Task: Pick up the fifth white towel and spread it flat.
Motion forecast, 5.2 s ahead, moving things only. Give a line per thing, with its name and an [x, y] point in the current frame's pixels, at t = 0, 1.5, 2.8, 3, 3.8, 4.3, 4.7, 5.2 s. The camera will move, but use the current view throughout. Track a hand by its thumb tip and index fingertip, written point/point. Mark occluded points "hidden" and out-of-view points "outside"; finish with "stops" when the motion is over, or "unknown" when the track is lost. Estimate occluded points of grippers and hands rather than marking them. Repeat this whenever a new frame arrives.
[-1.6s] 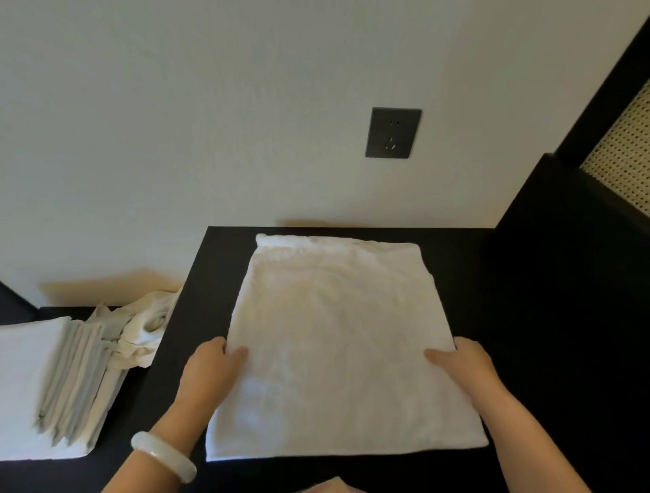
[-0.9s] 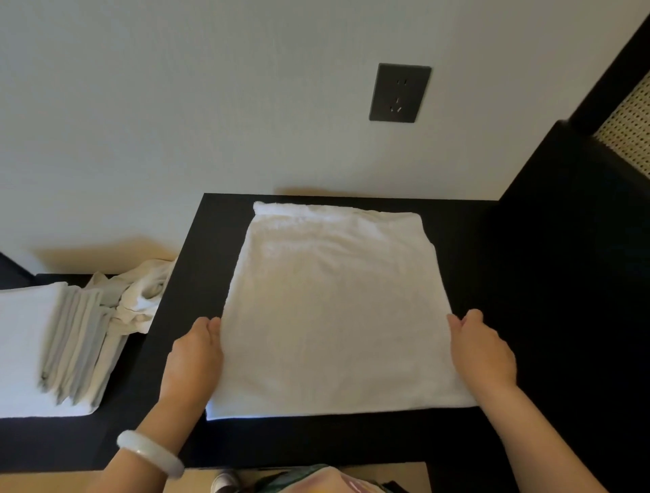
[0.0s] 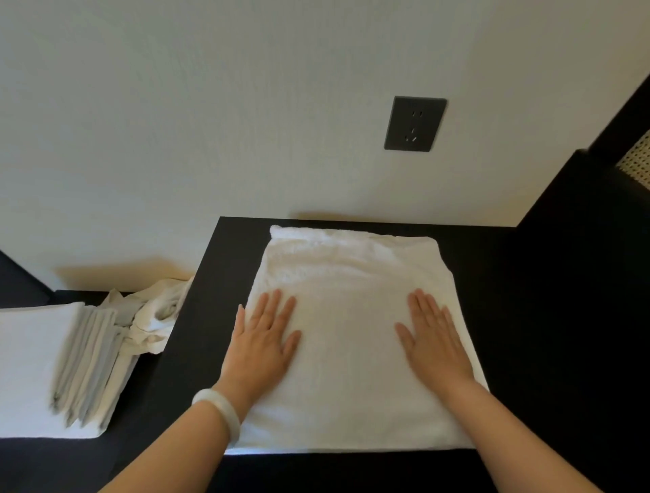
white towel: [353, 337] [352, 318] [348, 327] [348, 330] [353, 338] [354, 344] stops
left hand: [296, 329]/[289, 294] [280, 238]/[287, 227] [284, 201]/[286, 220] [298, 201]/[298, 224] [340, 254]/[336, 242] [337, 251]/[330, 231] [304, 252]/[293, 233] [302, 263]/[295, 242]
right hand: [401, 323]/[415, 291] [432, 250]/[436, 227] [432, 255]/[431, 247] [433, 251]/[431, 246] [378, 242]/[378, 235] [369, 252]/[372, 234] [401, 251]/[413, 234] [407, 252]/[423, 236]

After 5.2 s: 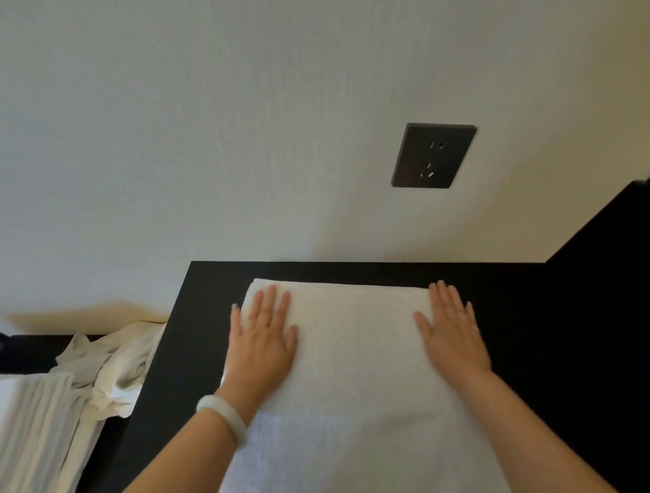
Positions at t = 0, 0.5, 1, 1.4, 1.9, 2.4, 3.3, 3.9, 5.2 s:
white towel: [355, 399] [355, 399] [355, 399] [355, 399] [355, 399] [355, 399] [364, 404] [351, 355] [348, 391]
left hand: [291, 327]/[282, 295] [273, 361]/[262, 330] [247, 412]/[231, 368] [288, 469]/[284, 413] outside/[309, 469] outside outside/[262, 488] [255, 295]/[258, 310] [217, 341]/[216, 359]
right hand: [421, 309]/[437, 282] [431, 341]/[453, 314] [447, 396]/[473, 362] [419, 447]/[434, 406] outside/[396, 455] outside/[461, 478] outside [409, 343]/[428, 351] [432, 318]/[433, 332]

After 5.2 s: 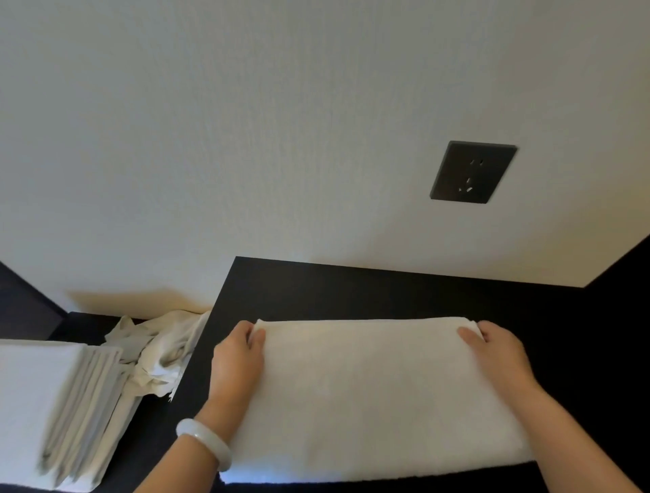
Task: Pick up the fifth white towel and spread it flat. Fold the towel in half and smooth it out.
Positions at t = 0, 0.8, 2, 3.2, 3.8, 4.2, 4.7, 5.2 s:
left hand: [258, 328]/[257, 344] [256, 317]/[252, 330] [259, 324]/[255, 322] [447, 370]/[452, 334] [367, 354]/[362, 332] [302, 343]/[288, 308] [299, 330]/[293, 297] [250, 373]/[230, 336]
right hand: [462, 329]/[463, 342] [461, 322]/[469, 343] [454, 316]/[472, 321] [493, 353]/[493, 333] [451, 330]/[452, 307] [414, 339]/[412, 305] [375, 330]/[387, 298] [292, 336]/[290, 300]

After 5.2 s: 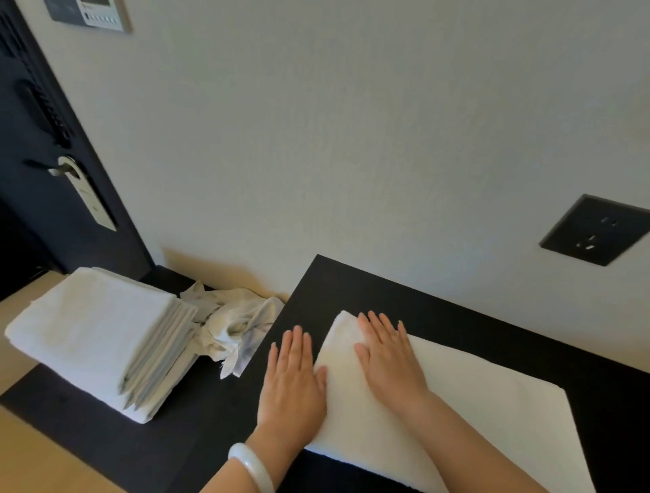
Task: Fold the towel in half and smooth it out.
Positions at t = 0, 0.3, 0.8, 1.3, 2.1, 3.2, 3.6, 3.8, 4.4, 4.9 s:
white towel: [447, 422] [447, 422] [441, 431] [440, 440] [445, 427] stops
left hand: [323, 364]/[306, 325] [329, 383]/[319, 368] [308, 422]/[296, 416] [319, 419]/[317, 427] [372, 388]/[361, 350] [371, 391]/[361, 347] [381, 403]/[379, 368] [349, 372]/[335, 338] [430, 381]/[431, 349] [350, 356]/[329, 318]
right hand: [366, 342]/[364, 309] [327, 338]/[325, 311] [324, 366]/[347, 338] [329, 367]/[349, 344] [367, 385]/[384, 345] [595, 480]/[618, 448] [500, 419]/[507, 379] [500, 387]/[517, 354] [453, 381]/[451, 346] [560, 413]/[583, 401]

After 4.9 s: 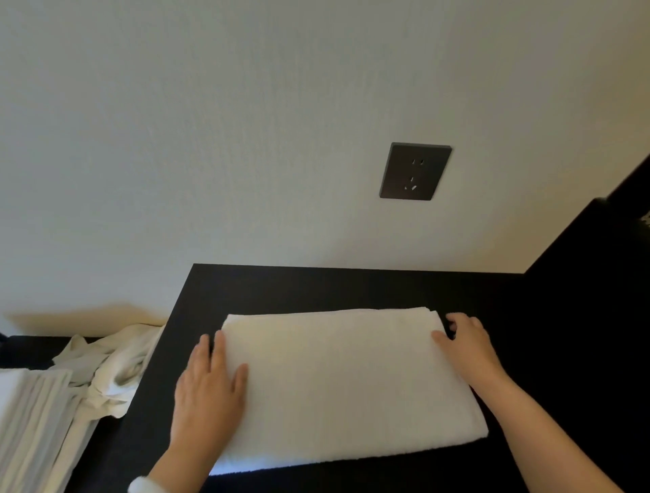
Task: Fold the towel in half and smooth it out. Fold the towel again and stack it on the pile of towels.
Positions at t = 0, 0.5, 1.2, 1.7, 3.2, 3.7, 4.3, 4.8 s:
white towel: [340, 384] [341, 382] [130, 452] outside outside stops
white towel with frayed edges: [120, 369] [120, 369] [120, 369] [120, 369] [120, 369] [120, 369] [122, 354] [153, 355]
left hand: [241, 359]/[212, 329] [246, 404]/[234, 402] outside outside outside outside outside [99, 395]/[109, 344]
right hand: [435, 332]/[450, 314] [414, 339]/[429, 335] [227, 341]/[239, 326] outside outside outside [43, 392]/[85, 364] [113, 376]/[148, 367]

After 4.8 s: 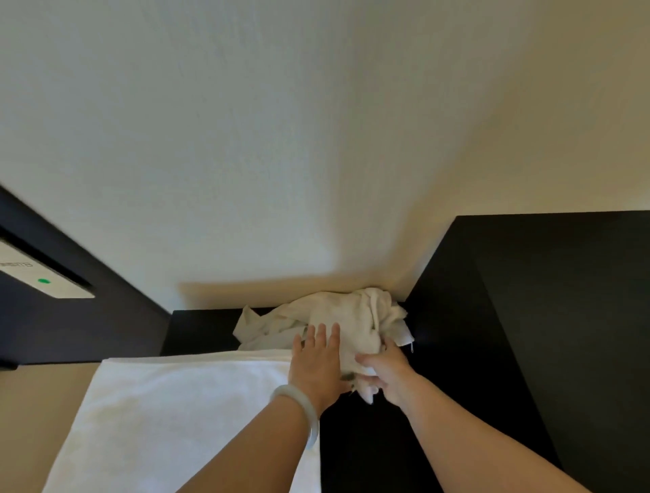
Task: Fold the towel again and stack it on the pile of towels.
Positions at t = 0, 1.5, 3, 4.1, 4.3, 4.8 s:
white towel with frayed edges: [350, 325] [600, 264] [641, 285] outside outside outside
left hand: [352, 375]/[336, 317] outside outside outside outside outside
right hand: [352, 353]/[369, 339] outside outside outside outside outside

